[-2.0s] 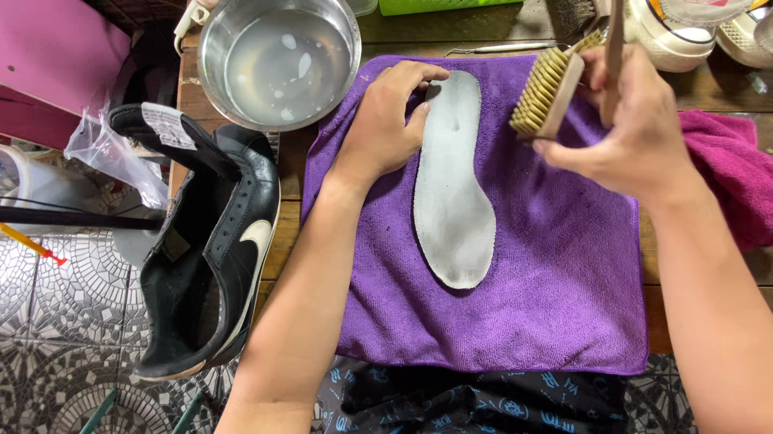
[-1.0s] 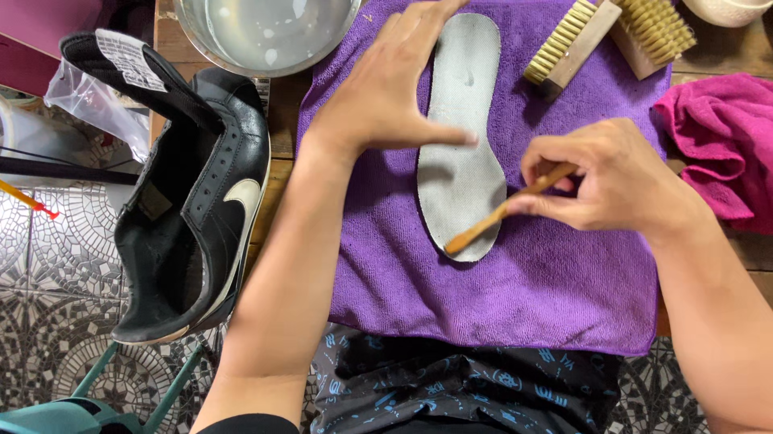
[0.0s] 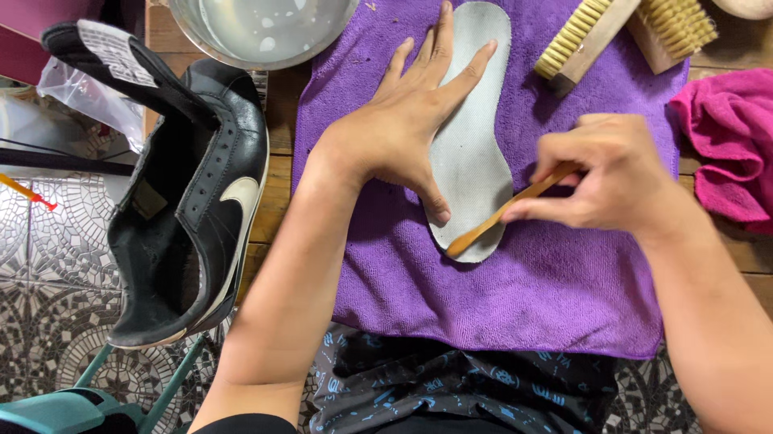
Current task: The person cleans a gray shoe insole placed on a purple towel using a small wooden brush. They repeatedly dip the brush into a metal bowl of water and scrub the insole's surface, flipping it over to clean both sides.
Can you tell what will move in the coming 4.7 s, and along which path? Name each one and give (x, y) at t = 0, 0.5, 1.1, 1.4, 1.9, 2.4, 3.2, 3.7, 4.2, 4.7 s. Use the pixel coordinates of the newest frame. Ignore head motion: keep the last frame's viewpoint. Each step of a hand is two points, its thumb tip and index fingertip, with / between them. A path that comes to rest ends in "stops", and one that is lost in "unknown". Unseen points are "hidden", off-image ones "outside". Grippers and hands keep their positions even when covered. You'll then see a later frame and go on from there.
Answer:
bamboo toothbrush: (513, 207) (529, 216) (516, 215) (520, 207) (508, 227) (513, 220) (531, 198) (512, 221) (519, 224) (549, 203)
left hand: (439, 232)/(494, 42) (440, 234)/(495, 43) (437, 231)/(497, 48) (439, 230)/(496, 48) (442, 229)/(497, 45) (440, 225)/(495, 46) (489, 129)/(492, 7) (486, 132)/(491, 1) stops
right hand: (502, 221)/(546, 189) (519, 229)/(567, 201) (505, 231)/(545, 206) (507, 219)/(546, 196) (495, 238)/(547, 213) (499, 227)/(539, 213) (514, 206)/(558, 191) (489, 233)/(546, 212) (500, 237)/(559, 218) (533, 215)/(587, 199)

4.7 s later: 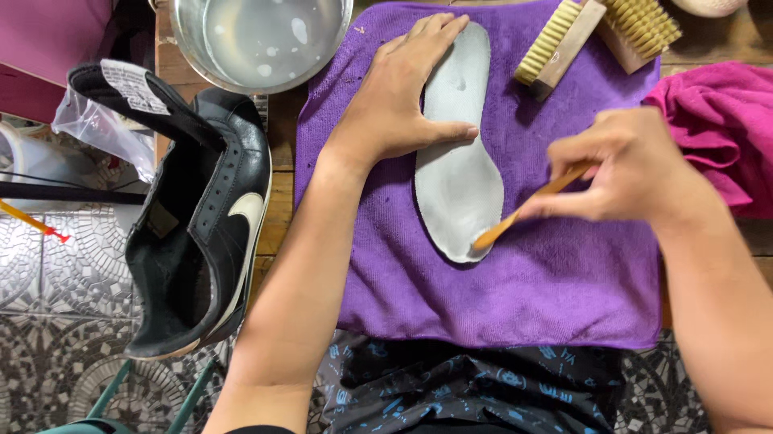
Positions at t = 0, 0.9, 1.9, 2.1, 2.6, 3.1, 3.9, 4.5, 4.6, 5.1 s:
gray shoe insole: (454, 147) (454, 147) (454, 147) (454, 147) (454, 147) (454, 147) (454, 147) (454, 147) (454, 147) (469, 137)
bamboo toothbrush: (535, 200) (545, 189) (535, 197) (532, 190) (503, 218) (509, 215) (468, 185) (463, 206) (478, 170) (679, 24)
left hand: (472, 139)/(464, 19) (470, 138)/(463, 22) (470, 139)/(463, 23) (470, 139)/(464, 23) (471, 140)/(463, 25) (471, 138)/(464, 25) (452, 110)/(450, 7) (447, 105)/(448, 5) (451, 103)/outside (482, 10)/(477, 21)
right hand: (521, 212)/(570, 194) (533, 197)/(583, 177) (518, 209)/(564, 188) (517, 204)/(565, 181) (479, 234)/(543, 206) (488, 231)/(557, 206) (430, 153)/(479, 152) (452, 156)/(471, 169) (487, 113)/(507, 131) outside/(738, 7)

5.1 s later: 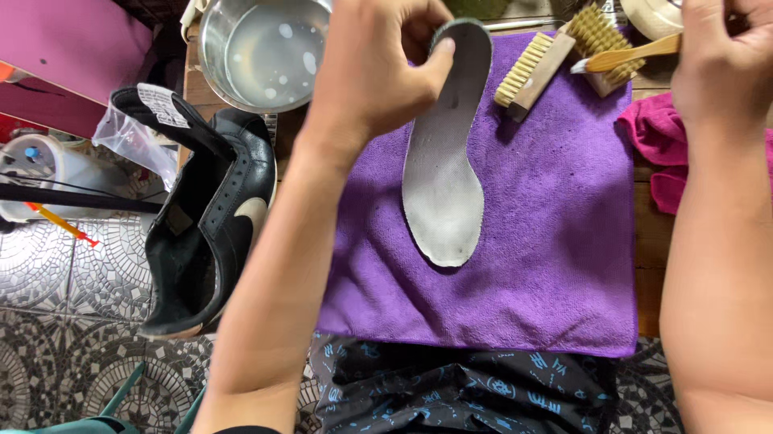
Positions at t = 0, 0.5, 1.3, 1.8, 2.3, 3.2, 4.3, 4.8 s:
gray shoe insole: (442, 147) (439, 166) (433, 195) stops
bamboo toothbrush: (652, 49) (650, 27) (567, 123) (579, 130) (558, 148) (569, 167) (545, 176) (572, 161)
right hand: outside/(704, 33) outside/(705, 46) (563, 60)/(617, 102) (562, 88)/(604, 116) (540, 101)/(583, 130) (547, 171)/(578, 163) (535, 183)/(571, 181) (557, 173)/(596, 175)

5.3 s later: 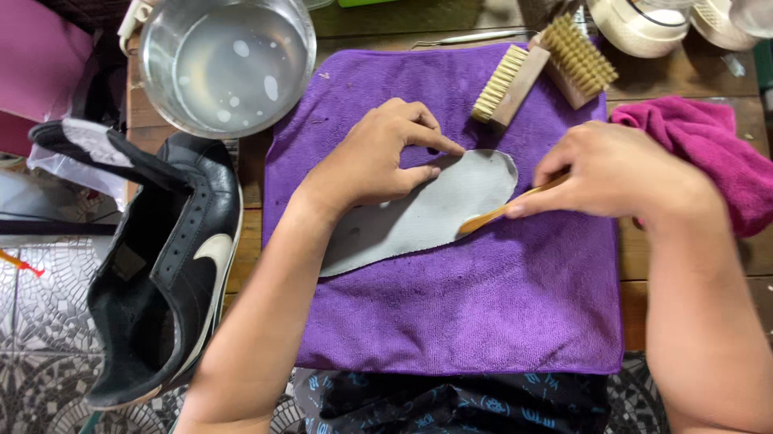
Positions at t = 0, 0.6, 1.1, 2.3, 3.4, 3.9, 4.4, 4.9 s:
bamboo toothbrush: (525, 200) (515, 209) (557, 189) (541, 199) (510, 185) (510, 168) (486, 202) (470, 199)
right hand: (512, 208)/(554, 210) (508, 218)/(555, 227) (543, 201)/(587, 219) (529, 213)/(582, 227) (502, 198)/(520, 178) (502, 178)/(522, 171) (484, 207)/(497, 203) (467, 202)/(487, 197)

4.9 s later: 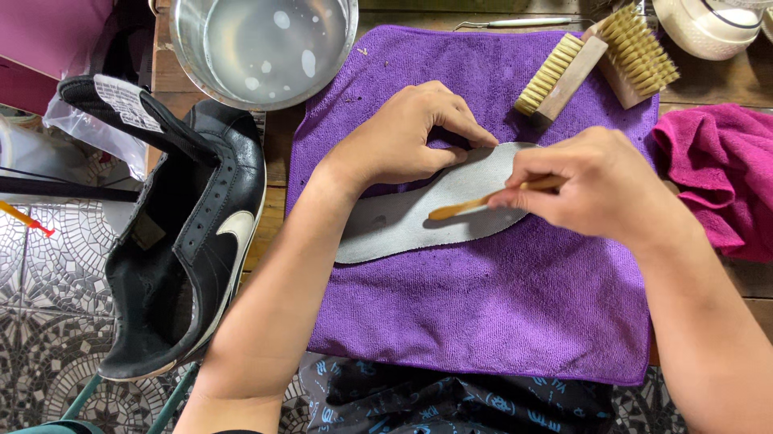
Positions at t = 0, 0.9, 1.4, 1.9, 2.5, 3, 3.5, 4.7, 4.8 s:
bamboo toothbrush: (504, 197) (535, 160) (552, 158) (542, 159) (523, 155) (544, 151) (596, 152) (596, 184) (569, 194)
left hand: (468, 157)/(495, 147) (456, 152)/(497, 147) (458, 152)/(496, 145) (455, 151)/(503, 120) (439, 144)/(498, 102) (442, 142)/(498, 106) (466, 160)/(501, 122) (471, 160)/(504, 150) (467, 160)/(505, 150)
right hand: (501, 200)/(523, 196) (526, 171)/(536, 172) (544, 169)/(560, 173) (537, 167)/(547, 169) (517, 160)/(539, 161) (537, 154)/(574, 162) (593, 153)/(629, 162) (591, 189)/(651, 183) (562, 200)/(628, 193)

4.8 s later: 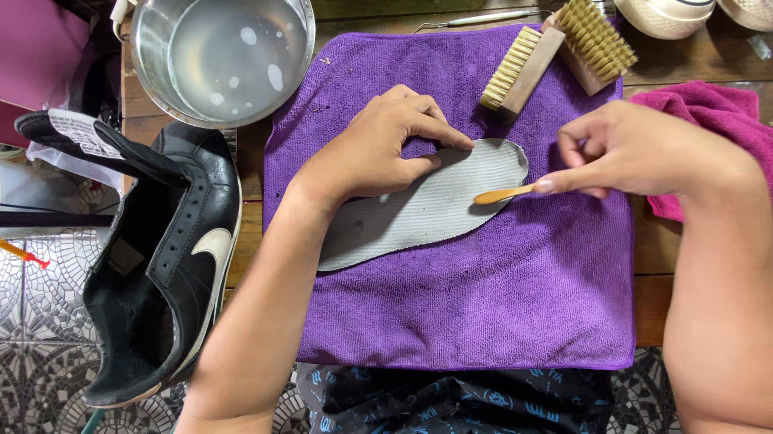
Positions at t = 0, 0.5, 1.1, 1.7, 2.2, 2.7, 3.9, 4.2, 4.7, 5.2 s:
gray shoe insole: (415, 211) (416, 211) (419, 208) (418, 210) (418, 211) (426, 210) (437, 212) stops
bamboo toothbrush: (543, 186) (520, 205) (555, 187) (455, 228) (462, 243) (575, 119) (520, 154) (512, 180) (505, 180) (493, 215)
left hand: (438, 160)/(473, 147) (440, 163)/(471, 148) (437, 165)/(472, 131) (442, 167)/(472, 135) (440, 166)/(470, 137) (462, 157)/(458, 148) (436, 113)/(439, 91) (432, 111)/(444, 76) (434, 114)/(441, 87) (434, 114)/(438, 93)
right hand: (538, 192)/(600, 180) (514, 210)/(580, 194) (547, 188)/(619, 164) (449, 227)/(518, 215) (457, 248)/(521, 221) (565, 117)/(617, 121) (518, 127)/(547, 149) (489, 150)/(536, 170) (484, 155)/(533, 165) (476, 191)/(525, 190)

